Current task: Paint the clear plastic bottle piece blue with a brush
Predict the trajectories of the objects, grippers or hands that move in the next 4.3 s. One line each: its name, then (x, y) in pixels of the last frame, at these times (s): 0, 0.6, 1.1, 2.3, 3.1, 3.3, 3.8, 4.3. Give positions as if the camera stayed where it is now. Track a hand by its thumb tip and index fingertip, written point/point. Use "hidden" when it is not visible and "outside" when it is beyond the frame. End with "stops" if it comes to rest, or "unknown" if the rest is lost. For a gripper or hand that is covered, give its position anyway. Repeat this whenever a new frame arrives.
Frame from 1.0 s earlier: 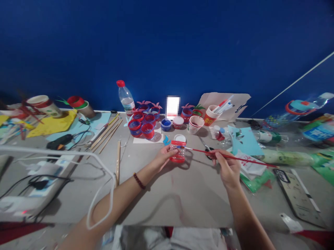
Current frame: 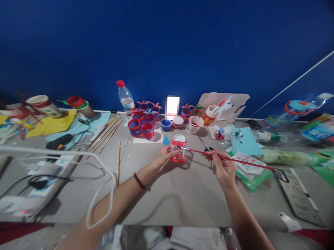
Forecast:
left hand: (180, 151)/(181, 147) (177, 149)/(179, 147) (175, 147)/(179, 146) (174, 147)/(178, 146) (177, 150)/(181, 145) stops

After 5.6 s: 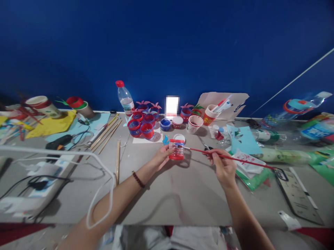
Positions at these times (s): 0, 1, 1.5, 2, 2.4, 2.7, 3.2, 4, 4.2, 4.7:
clear plastic bottle piece with red rims: (177, 150) (160, 169) (167, 146) (170, 152) stops
long red paintbrush: (223, 156) (233, 155) (225, 153) (218, 158) (213, 158) (216, 157) (217, 156) (217, 155) (222, 154) (215, 159)
left hand: (176, 147)/(178, 146) (151, 170)/(159, 168) (163, 147)/(167, 143) (172, 152)/(171, 146) (174, 154)/(173, 147) (174, 154)/(173, 147) (171, 152)/(172, 148) (167, 151)/(173, 150) (167, 150)/(172, 149) (173, 155)/(173, 148)
right hand: (213, 153)/(208, 153) (227, 151)/(222, 151) (222, 150)/(217, 150) (208, 154)/(204, 155) (205, 156)/(201, 156) (207, 154)/(202, 155) (209, 153)/(205, 154) (209, 152)/(206, 153) (214, 150)/(210, 152) (206, 156)/(202, 156)

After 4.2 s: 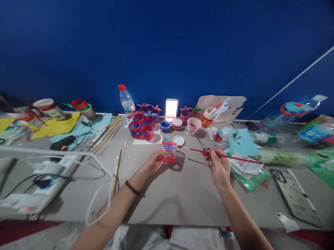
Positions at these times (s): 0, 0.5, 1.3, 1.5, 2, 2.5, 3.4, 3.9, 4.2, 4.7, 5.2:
clear plastic bottle piece with red rims: (169, 152) (171, 153) (155, 142) (148, 141) (146, 142) (157, 143) (168, 151) (168, 151) (169, 150) (167, 150) (170, 152)
long red paintbrush: (219, 155) (212, 159) (224, 157) (221, 159) (217, 160) (216, 159) (211, 158) (213, 156) (217, 155) (227, 143) (182, 113)
left hand: (166, 150)/(171, 149) (172, 155)/(172, 148) (149, 141)/(158, 140) (140, 138)/(153, 137) (138, 138)/(151, 139) (153, 142)/(158, 140) (170, 153)/(167, 147) (168, 152)/(168, 148) (167, 152)/(170, 147) (165, 151)/(169, 146) (169, 154)/(171, 149)
right hand: (211, 151)/(208, 153) (204, 156)/(200, 157) (215, 152)/(210, 152) (215, 154)/(208, 153) (209, 154)/(204, 154) (209, 154)/(203, 153) (202, 155)/(198, 156) (204, 153)/(201, 154) (206, 151)/(204, 152) (206, 141)/(205, 140) (176, 115)/(174, 117)

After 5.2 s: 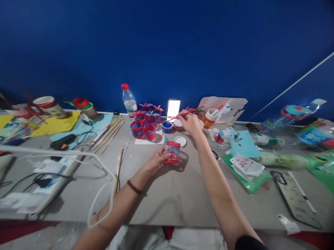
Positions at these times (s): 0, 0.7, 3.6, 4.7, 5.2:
long red paintbrush: (185, 114) (184, 115) (180, 119) stops
left hand: (171, 154)/(174, 149) (174, 156)/(175, 157) (171, 154)/(177, 153) unknown

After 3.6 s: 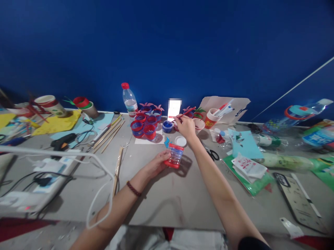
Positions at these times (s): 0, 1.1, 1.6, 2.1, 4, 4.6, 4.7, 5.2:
clear plastic bottle piece with red rims: (175, 156) hidden (175, 156) (175, 156) (174, 155) (171, 149) stops
long red paintbrush: (181, 119) (181, 119) (181, 118) (181, 117) (194, 111) (208, 130) (210, 137) (209, 150)
right hand: (175, 118)/(174, 120) (174, 118)/(174, 119) (175, 118)/(174, 122) (176, 117)/(175, 118) (183, 111)/(183, 115) (208, 125)/(207, 131) (211, 131)/(209, 136) (207, 148)/(204, 149)

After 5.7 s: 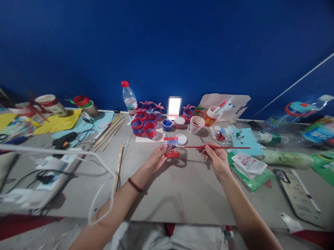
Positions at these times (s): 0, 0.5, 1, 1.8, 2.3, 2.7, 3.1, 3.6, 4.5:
long red paintbrush: (210, 147) (215, 146) (214, 149) (215, 148) (219, 148) (216, 149) (219, 149) (216, 149) (216, 151)

